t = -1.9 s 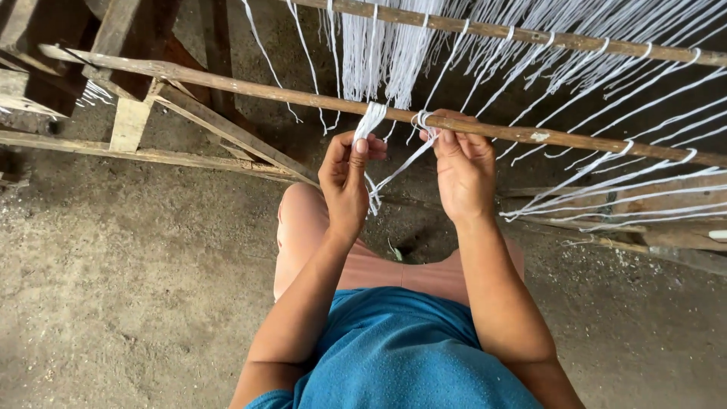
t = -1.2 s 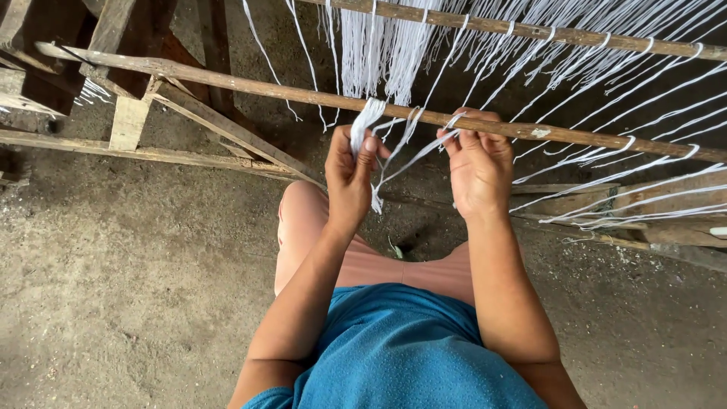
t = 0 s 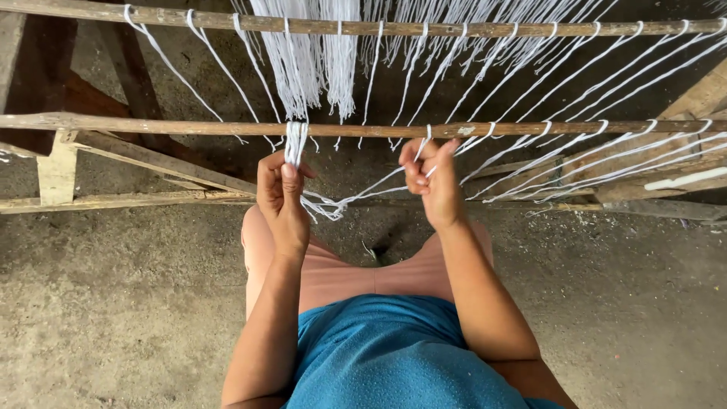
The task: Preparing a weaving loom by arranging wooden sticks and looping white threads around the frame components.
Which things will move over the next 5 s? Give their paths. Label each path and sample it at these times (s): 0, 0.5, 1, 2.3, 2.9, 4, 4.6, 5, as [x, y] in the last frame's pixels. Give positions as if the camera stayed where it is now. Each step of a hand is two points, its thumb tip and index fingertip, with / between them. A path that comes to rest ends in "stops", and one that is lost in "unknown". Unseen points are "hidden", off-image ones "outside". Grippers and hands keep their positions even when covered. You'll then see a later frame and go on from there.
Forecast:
white thread bunch: [294, 150] [296, 148] [296, 151] [242, 148] [243, 145] [236, 151] [184, 146] [172, 145]
white thread loop: [432, 172] [453, 174] stops
white thread loop: hidden hidden hidden [304, 168] [352, 164] [365, 170] stops
white thread loop: hidden hidden hidden [272, 155] [321, 156] [309, 163] stops
left hand: [286, 163]/[298, 154] [286, 165]/[293, 157] [291, 170]/[294, 167] [245, 158]/[256, 150] [246, 155]/[254, 147] [228, 169]/[235, 162] [178, 165]/[190, 157] [173, 160]/[178, 151]
right hand: [451, 143]/[402, 164] [377, 236]/[389, 242] [311, 148]/[309, 149] [285, 142]/[264, 145] [376, 130]/[315, 151] [279, 209]/[274, 209] [203, 144]/[203, 131] [211, 137]/[209, 132]

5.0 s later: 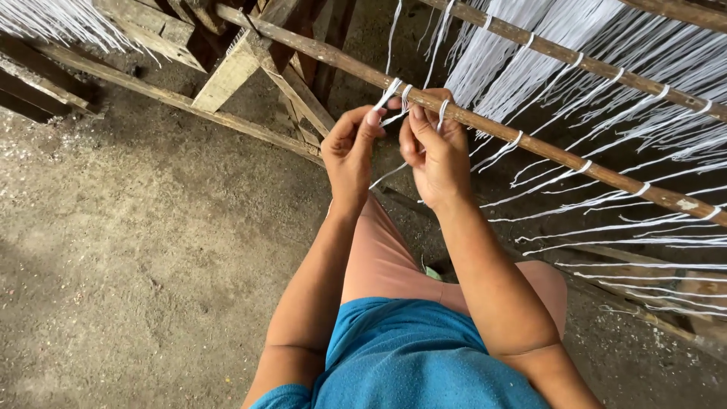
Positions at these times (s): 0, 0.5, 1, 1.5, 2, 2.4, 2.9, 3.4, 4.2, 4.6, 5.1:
white thread bunch: [382, 101] [373, 96] [370, 97] [368, 102] [365, 106] [366, 102] [357, 97] [353, 100] [349, 98] [358, 101] [361, 102]
white thread loop: [437, 127] [437, 149] [428, 159] [444, 156] stops
white thread loop: [400, 111] [425, 117] [409, 139] [415, 137] stops
left hand: [377, 114]/[381, 108] [373, 99]/[379, 99] [372, 102]/[378, 103] [354, 113]/[364, 110] [347, 118]/[356, 117] [356, 117]/[366, 119] [349, 114]/[357, 114] [350, 118]/[352, 130] [349, 118]/[353, 131] [353, 125]/[360, 124] [352, 126]/[358, 126]
right hand: [412, 107]/[412, 102] [459, 117]/[410, 118] [404, 158]/[387, 177] [387, 220]/[392, 230] [365, 167]/[362, 139] [466, 187]/[529, 133] [544, 206]/[616, 162] [671, 243]/outside outside [720, 259]/outside [519, 179]/[530, 127]

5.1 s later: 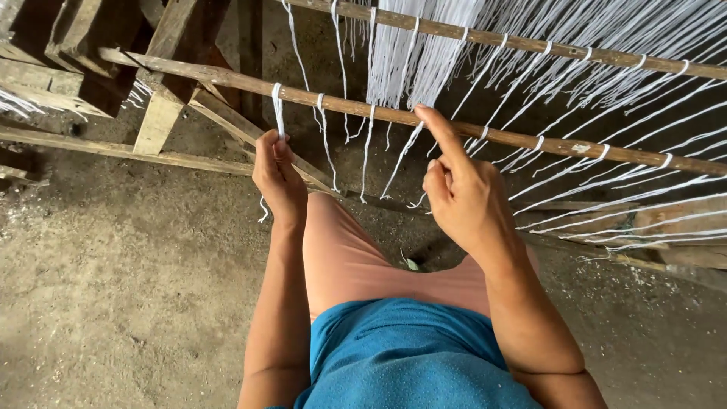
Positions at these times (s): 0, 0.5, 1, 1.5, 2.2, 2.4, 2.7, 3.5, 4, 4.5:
white thread bunch: [279, 118] [283, 118] [284, 117] [280, 121] [273, 126] [272, 123] [266, 129] [251, 143] [200, 112] [248, 123]
left hand: [276, 143]/[284, 142] [281, 141]/[289, 137] [283, 141]/[291, 137] [275, 148]/[282, 142] [269, 156]/[275, 150] [257, 151]/[272, 145] [258, 144]/[270, 141] [248, 160]/[263, 161] [191, 137]/[213, 137] [247, 140]/[262, 145]
right hand: [436, 162]/[427, 112] [398, 168]/[387, 109] [395, 170]/[389, 103] [352, 156]/[328, 88] [281, 141]/[274, 130] [271, 128]/[275, 121] [276, 130]/[277, 131] [334, 135]/[328, 134] [334, 136]/[327, 134] [328, 161]/[311, 160]

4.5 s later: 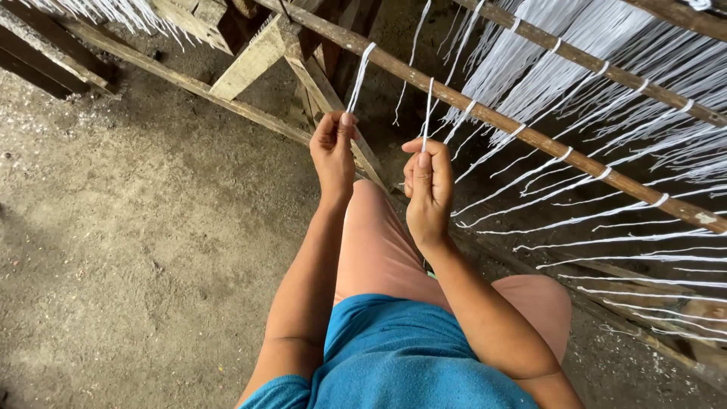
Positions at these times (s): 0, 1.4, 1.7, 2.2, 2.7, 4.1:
white thread bunch: [354, 97] [359, 64] [360, 63] [361, 86] [371, 107] [371, 107]
white thread loop: [425, 139] [420, 122] stops
white thread loop: hidden [398, 122] [396, 124] [376, 119] [393, 114] [393, 114]
left hand: [346, 112]/[357, 122] [359, 69]/[369, 67] [361, 68]/[371, 66] [368, 75]/[365, 68] [486, 145]/[511, 124] [670, 195]/[668, 197]
right hand: [427, 155]/[407, 150] [396, 140]/[382, 140] [396, 143]/[381, 143] [384, 173]/[383, 138] [467, 285]/[461, 262] outside

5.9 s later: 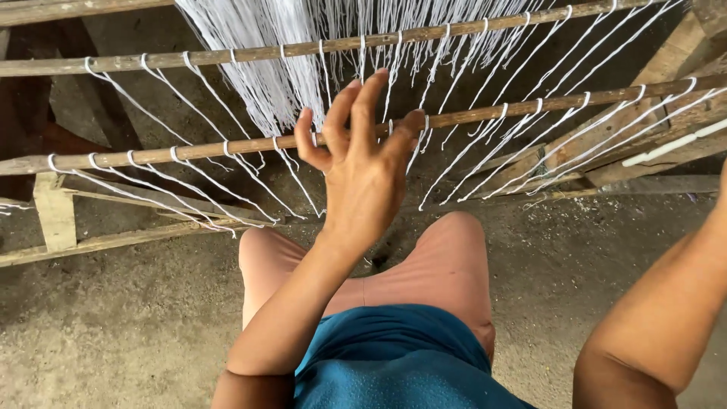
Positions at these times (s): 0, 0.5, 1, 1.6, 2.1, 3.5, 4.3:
white thread bunch: [142, 200] [142, 200] [142, 200] [142, 200] [142, 200] [142, 200] [105, 181]
white thread loop: [351, 175] [351, 175] [351, 175] [371, 148] [334, 174] stops
white thread loop: [296, 180] [296, 180] [296, 180] [313, 147] [309, 177] stops
white thread loop: [261, 184] [252, 181] [240, 177] [235, 194] stops
white thread loop: [195, 192] [195, 192] [195, 192] [195, 192] [195, 192] [202, 162] [200, 198]
left hand: [409, 138]/[420, 118] [340, 136]/[329, 99] [239, 194]/[234, 183] [303, 159]/[302, 153] [227, 189]/[208, 189] [201, 169]/[193, 164] [116, 191]/[98, 186]

